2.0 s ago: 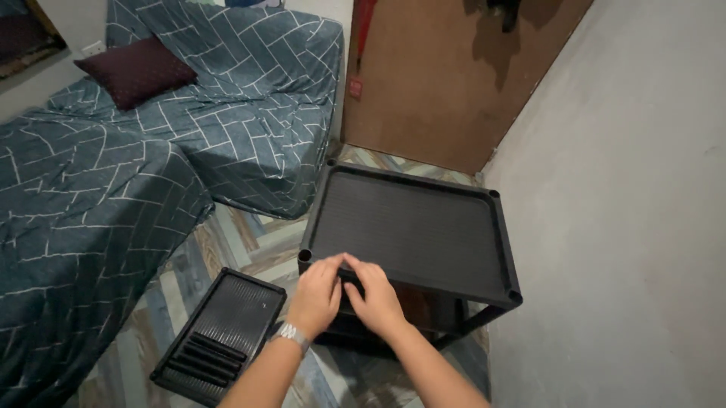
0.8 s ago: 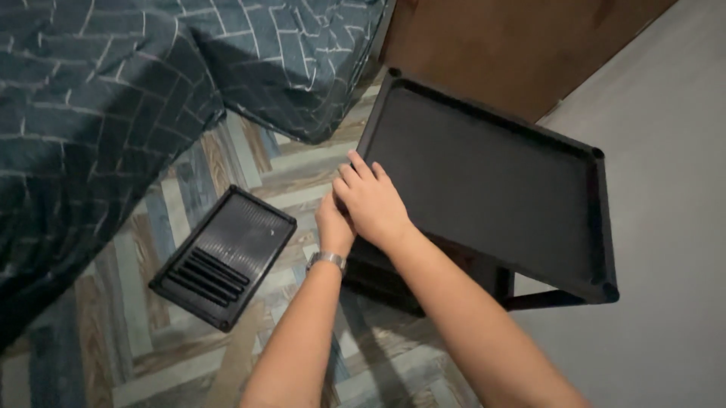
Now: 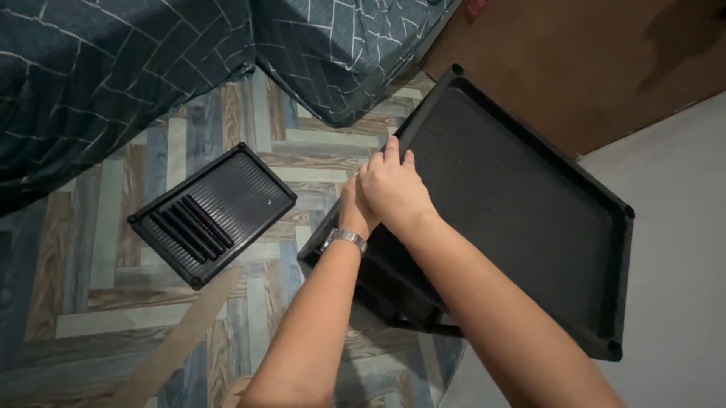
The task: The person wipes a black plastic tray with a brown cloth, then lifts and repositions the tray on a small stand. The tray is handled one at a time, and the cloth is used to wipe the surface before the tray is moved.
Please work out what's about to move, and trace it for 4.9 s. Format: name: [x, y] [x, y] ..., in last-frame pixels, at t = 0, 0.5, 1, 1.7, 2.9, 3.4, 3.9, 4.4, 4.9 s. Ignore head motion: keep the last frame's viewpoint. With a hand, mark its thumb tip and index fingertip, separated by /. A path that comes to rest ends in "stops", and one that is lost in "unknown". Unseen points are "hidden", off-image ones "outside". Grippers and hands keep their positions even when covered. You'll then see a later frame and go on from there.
black plastic tiered tray rack: [499, 224] [502, 203] [512, 207] [519, 203] [508, 204] [516, 202] [528, 219] stops
left hand: [389, 184]/[383, 176] [396, 184]/[385, 174] [385, 188]/[381, 183] [383, 191]/[383, 185] [394, 186]/[384, 179] [387, 184]/[380, 172] [395, 195]/[387, 174] [403, 174]/[409, 169] [418, 171]/[408, 172]
right hand: [373, 183]/[375, 166] [395, 197]/[380, 169] [349, 201]/[376, 175] [364, 194]/[373, 177] [385, 195]/[383, 181] [391, 189]/[376, 161] [415, 213]/[405, 148] [447, 239]/[446, 193] [481, 252]/[475, 219]

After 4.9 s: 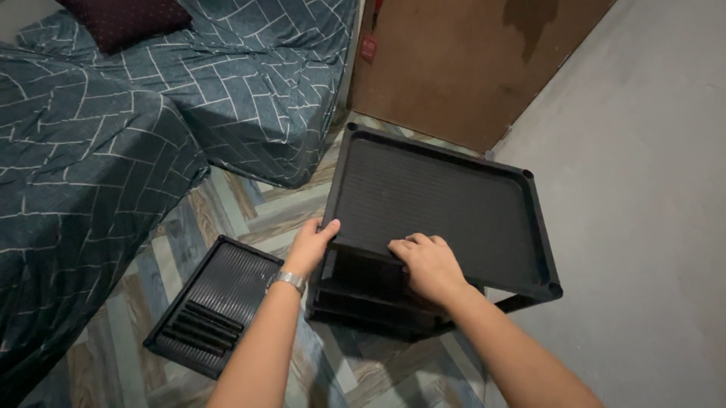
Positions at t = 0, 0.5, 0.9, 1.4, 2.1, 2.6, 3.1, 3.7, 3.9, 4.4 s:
left hand: [337, 222]/[332, 224] [378, 255]/[367, 256] [434, 285]/[420, 290] [444, 283]/[430, 286] [379, 223]/[377, 227] [359, 208]/[361, 210] [363, 222]/[365, 226] [343, 250]/[332, 237] [347, 241]/[331, 220] [348, 232]/[341, 221]
right hand: [407, 271]/[392, 246] [434, 274]/[433, 255] [488, 269]/[477, 263] [512, 271]/[495, 262] [461, 268]/[444, 255] [384, 269]/[380, 225] [397, 285]/[383, 237] [382, 271]/[368, 223] [365, 250]/[348, 209] [342, 237]/[335, 215]

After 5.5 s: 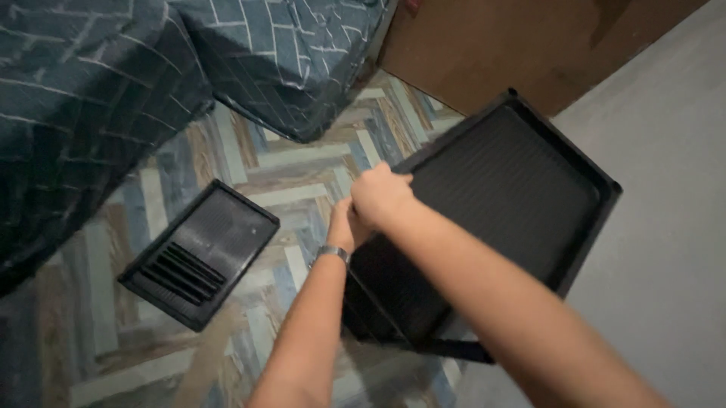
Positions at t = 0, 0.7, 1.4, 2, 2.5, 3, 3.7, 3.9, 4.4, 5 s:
black plastic tiered tray rack: [493, 218] [495, 213] [497, 219] [471, 240] [460, 239] [459, 225] [468, 214] [467, 209] [462, 211] [454, 213]
left hand: [364, 196]/[377, 191] [380, 212]/[373, 205] [364, 222]/[358, 196] [379, 211]/[375, 186] [423, 272]/[369, 236] [400, 221]/[361, 194] [394, 151]/[376, 119] [404, 165]/[389, 131] [484, 309]/[488, 247] [441, 278]/[469, 262]
right hand: [363, 211]/[365, 201] [371, 214]/[365, 191] [376, 212]/[383, 171] [518, 248]/[536, 225] [535, 267]/[556, 250] [521, 262]/[521, 262] [499, 252]/[497, 251] [508, 253]/[504, 251] [585, 259]/[610, 259] [582, 272]/[596, 272]

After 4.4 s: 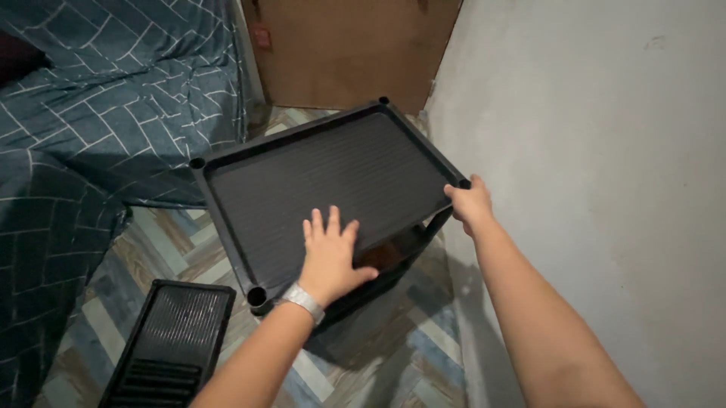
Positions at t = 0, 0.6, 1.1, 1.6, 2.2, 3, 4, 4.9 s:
black plastic tiered tray rack: [329, 202] [325, 207] [312, 224] [299, 228] [303, 216] [296, 203] stops
left hand: [372, 271]/[354, 221] [331, 265]/[349, 239] [300, 282]/[321, 257] [264, 278]/[290, 252] [312, 288]/[317, 273] [430, 251]/[421, 237] [429, 248]/[416, 234] [427, 243]/[420, 227]
right hand: [448, 188]/[472, 177] [454, 198]/[469, 192] [442, 226]/[461, 225] [425, 250]/[441, 250] [426, 248]/[426, 254] [414, 227]/[425, 228] [408, 224]/[418, 234] [400, 264]/[414, 219]

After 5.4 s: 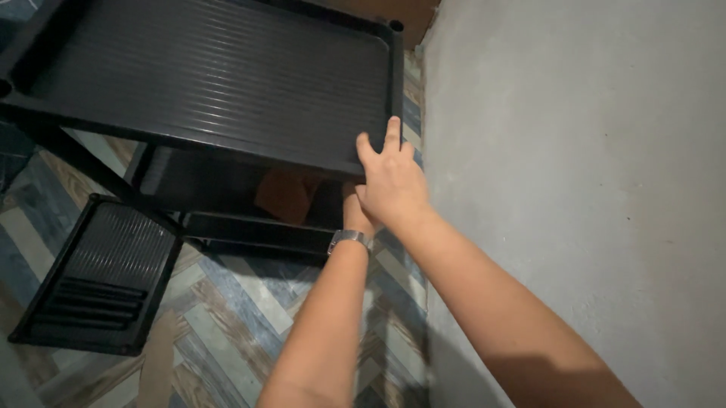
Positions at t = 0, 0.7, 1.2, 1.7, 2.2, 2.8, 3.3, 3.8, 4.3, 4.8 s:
black plastic tiered tray rack: [227, 108] [239, 119] [228, 112] [226, 108] [224, 100] [222, 95] [198, 92] [209, 96] [223, 111] [262, 114]
left hand: [396, 181]/[384, 164] [395, 193]/[387, 168] [386, 200]/[383, 183] [388, 200]/[384, 177] [356, 170]/[380, 192] [355, 166]/[365, 161] [352, 177]/[362, 174] [368, 193]/[354, 197] [387, 194]/[359, 201] [365, 224]/[344, 207]
right hand: [360, 193]/[363, 134] [349, 207]/[363, 140] [361, 198]/[371, 164] [381, 184]/[372, 161] [401, 158]/[376, 162] [399, 144]/[361, 146] [396, 153]/[361, 156] [420, 114]/[372, 121] [376, 133]/[370, 128] [385, 169]/[385, 169]

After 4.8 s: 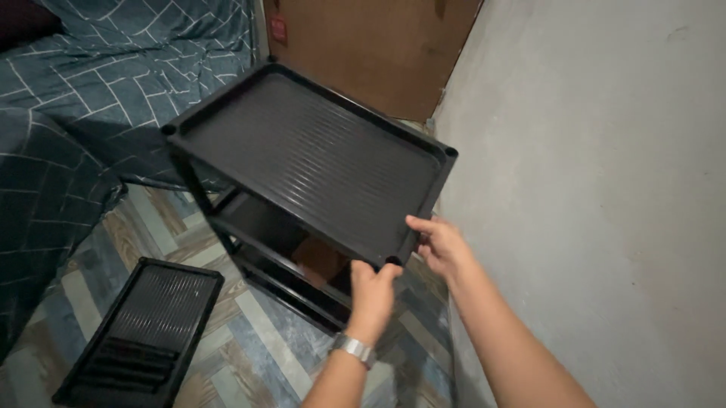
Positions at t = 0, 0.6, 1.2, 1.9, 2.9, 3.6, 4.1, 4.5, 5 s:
black plastic tiered tray rack: [312, 181] [326, 189] [314, 191] [316, 191] [308, 184] [298, 195] [300, 192] [299, 198] [306, 197]
left hand: [397, 265]/[379, 252] [294, 277]/[297, 260] [264, 279]/[270, 270] [310, 270]/[330, 267] [242, 239]/[277, 243] [346, 267]/[350, 257] [351, 258]/[362, 260] [350, 251]/[361, 253] [351, 251]/[360, 254]
right hand: [410, 219]/[410, 218] [349, 251]/[348, 244] [439, 239]/[428, 258] [431, 220]/[420, 230] [385, 251]/[386, 266] [378, 265]/[357, 255] [384, 253]/[364, 258] [390, 251]/[363, 253] [396, 253]/[360, 254]

